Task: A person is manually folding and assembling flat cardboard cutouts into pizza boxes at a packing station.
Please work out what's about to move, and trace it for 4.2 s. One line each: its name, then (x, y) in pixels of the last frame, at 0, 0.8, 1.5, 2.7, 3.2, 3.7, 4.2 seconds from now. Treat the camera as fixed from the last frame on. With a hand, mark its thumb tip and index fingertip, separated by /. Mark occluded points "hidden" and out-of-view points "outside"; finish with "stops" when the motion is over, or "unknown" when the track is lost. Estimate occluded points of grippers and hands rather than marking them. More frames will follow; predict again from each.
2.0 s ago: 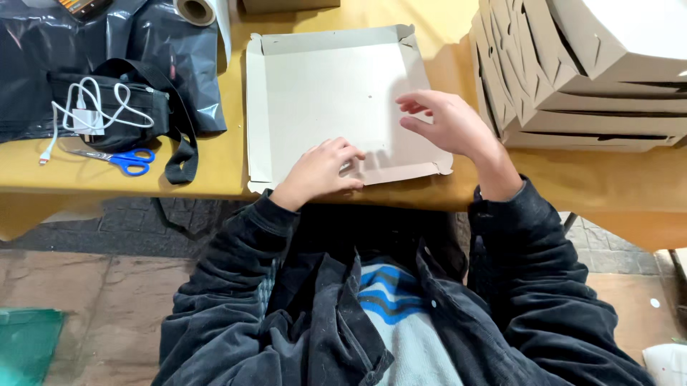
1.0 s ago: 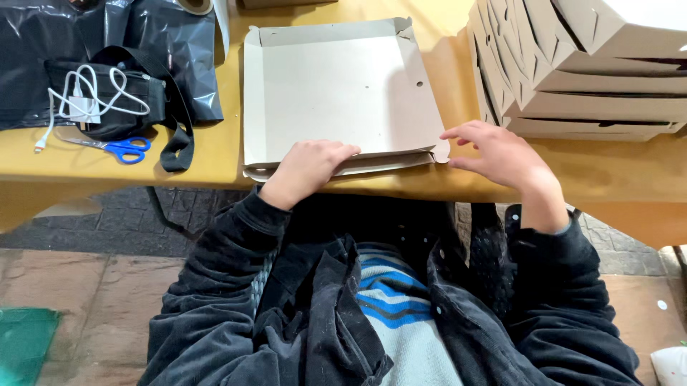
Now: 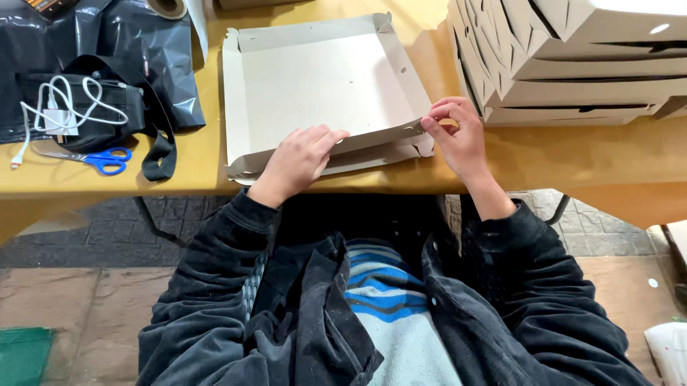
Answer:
left hand: (328, 150)/(345, 134) (334, 154)/(350, 141) (333, 155)/(351, 142) (277, 175)/(282, 165) (293, 186)/(305, 189) (337, 183)/(359, 172) (347, 172)/(357, 158)
right hand: (423, 118)/(427, 117) (413, 128)/(426, 111) (410, 129)/(425, 113) (425, 122)/(430, 116) (427, 122)/(439, 105) (394, 143)/(396, 123) (361, 184)/(357, 168)

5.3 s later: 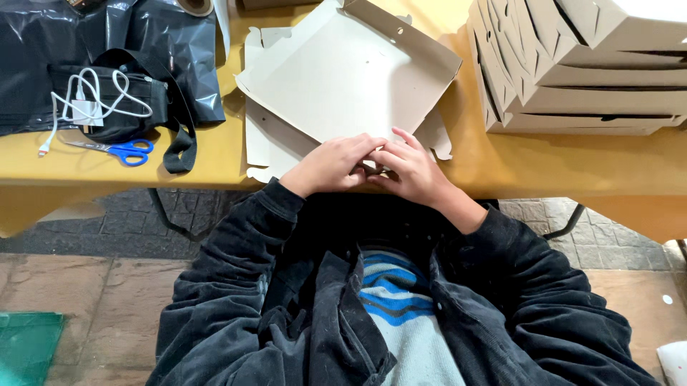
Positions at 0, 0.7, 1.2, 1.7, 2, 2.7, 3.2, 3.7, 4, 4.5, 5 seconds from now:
cardboard pizza box tray: (352, 79) (376, 92) (359, 92) (370, 88) (371, 86) (369, 84) (368, 84) (368, 95) (368, 100) (367, 106) (362, 101)
left hand: (363, 173)/(388, 142) (292, 150)/(304, 148) (315, 177)/(323, 180) (356, 181)/(370, 162) (359, 181)/(382, 156) (352, 179)/(386, 131) (359, 186)/(381, 132) (331, 166)/(333, 151) (315, 155)/(312, 151) (304, 186)/(315, 179) (309, 195)/(319, 190)
right hand: (364, 178)/(369, 160) (439, 168)/(436, 156) (451, 135)/(444, 124) (388, 172)/(384, 150) (369, 181)/(358, 168) (353, 174)/(350, 166) (355, 183)/(353, 173) (364, 194)/(370, 177) (397, 194)/(396, 180) (449, 174)/(443, 167) (457, 142)/(454, 134)

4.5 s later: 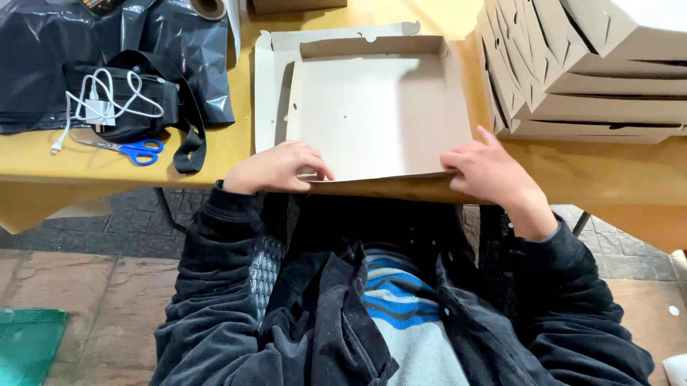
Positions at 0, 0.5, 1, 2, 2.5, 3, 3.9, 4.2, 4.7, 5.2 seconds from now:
cardboard pizza box tray: (376, 110) (371, 105) (375, 95) (382, 82) (355, 74) (364, 67) outside outside outside outside
left hand: (312, 189)/(323, 182) (316, 197)/(327, 192) (341, 184)/(353, 177) (350, 166)/(376, 141) (353, 157)/(355, 152) (277, 136)/(273, 106) (289, 46)/(260, 53) (417, 11)/(399, 13) outside outside
right hand: (455, 179)/(450, 172) (463, 147)/(461, 139) (388, 181)/(381, 166) (357, 171)/(358, 165) (390, 164)/(379, 154) (418, 139)/(429, 136) (483, 59)/(505, 42) outside outside outside

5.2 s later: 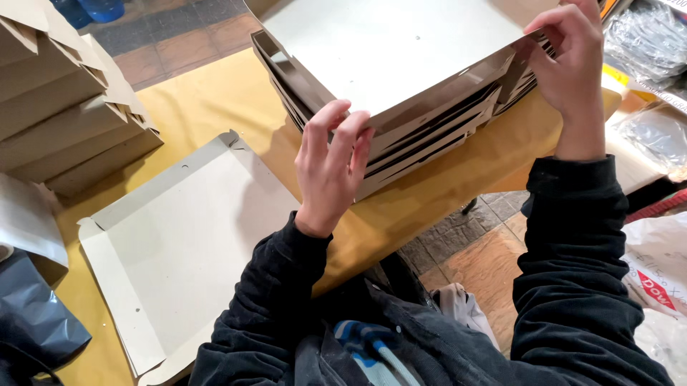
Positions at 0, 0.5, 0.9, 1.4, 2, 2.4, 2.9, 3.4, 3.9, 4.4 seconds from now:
cardboard pizza box tray: (392, 32) (406, 36) (407, 41) (382, 57) (381, 66) (387, 83) stops
left hand: (365, 125)/(366, 118) (357, 122)/(365, 116) (348, 131)/(362, 124) (382, 156)/(354, 143) (383, 157)/(365, 147) (371, 164)/(362, 136) (293, 226)/(282, 204) (247, 279)/(240, 263) (269, 301)/(258, 264) (257, 304)/(251, 280)
right hand: (516, 33)/(531, 32) (526, 30)/(542, 30) (527, 33)/(541, 34) (512, 63)/(503, 56) (485, 101)/(497, 72) (481, 88)/(492, 68) (367, 172)/(370, 156) (280, 241)/(273, 233) (299, 249)/(294, 241) (317, 238)/(309, 235)

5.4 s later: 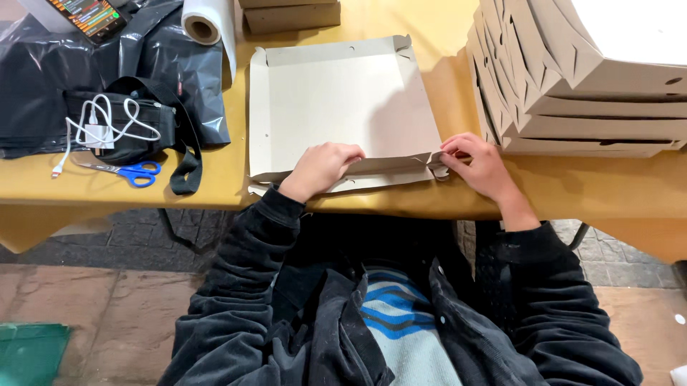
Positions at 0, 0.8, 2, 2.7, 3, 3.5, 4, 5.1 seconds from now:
cardboard pizza box tray: (341, 112) (343, 114) (343, 117) (340, 116) (348, 115) (347, 122) (361, 124) (369, 109)
left hand: (357, 157)/(361, 159) (360, 164)/(371, 164) (364, 170)/(377, 166) (377, 172)/(375, 170) (383, 174)/(382, 173) (376, 182)/(380, 176) (308, 220)/(314, 208) (389, 197)/(403, 184)
right hand: (440, 158)/(443, 155) (433, 152)/(441, 151) (426, 158)/(424, 154) (431, 157)/(430, 152) (440, 159)/(439, 151) (445, 161)/(442, 157) (470, 153)/(465, 151) (412, 208)/(406, 189)

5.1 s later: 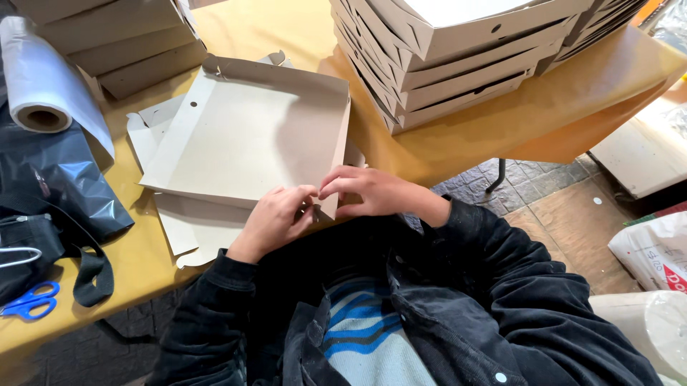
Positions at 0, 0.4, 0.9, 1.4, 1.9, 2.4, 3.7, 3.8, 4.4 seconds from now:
cardboard pizza box tray: (258, 135) (254, 132) (248, 134) (265, 135) (255, 144) (255, 138) (258, 132) (259, 134) (273, 146)
left hand: (312, 211)/(319, 194) (307, 216)/(316, 194) (298, 216)/(306, 189) (205, 219)/(214, 208) (239, 238)/(248, 237) (269, 228)/(283, 205) (272, 217)/(287, 186) (266, 214)/(279, 188) (209, 219)/(219, 212)
right hand: (334, 214)/(321, 198) (319, 214)/(314, 210) (305, 215)/(305, 206) (348, 185)/(355, 179) (369, 146)/(358, 134) (335, 170)/(330, 155) (283, 222)/(280, 217) (286, 221)/(281, 215) (335, 218)/(330, 213)

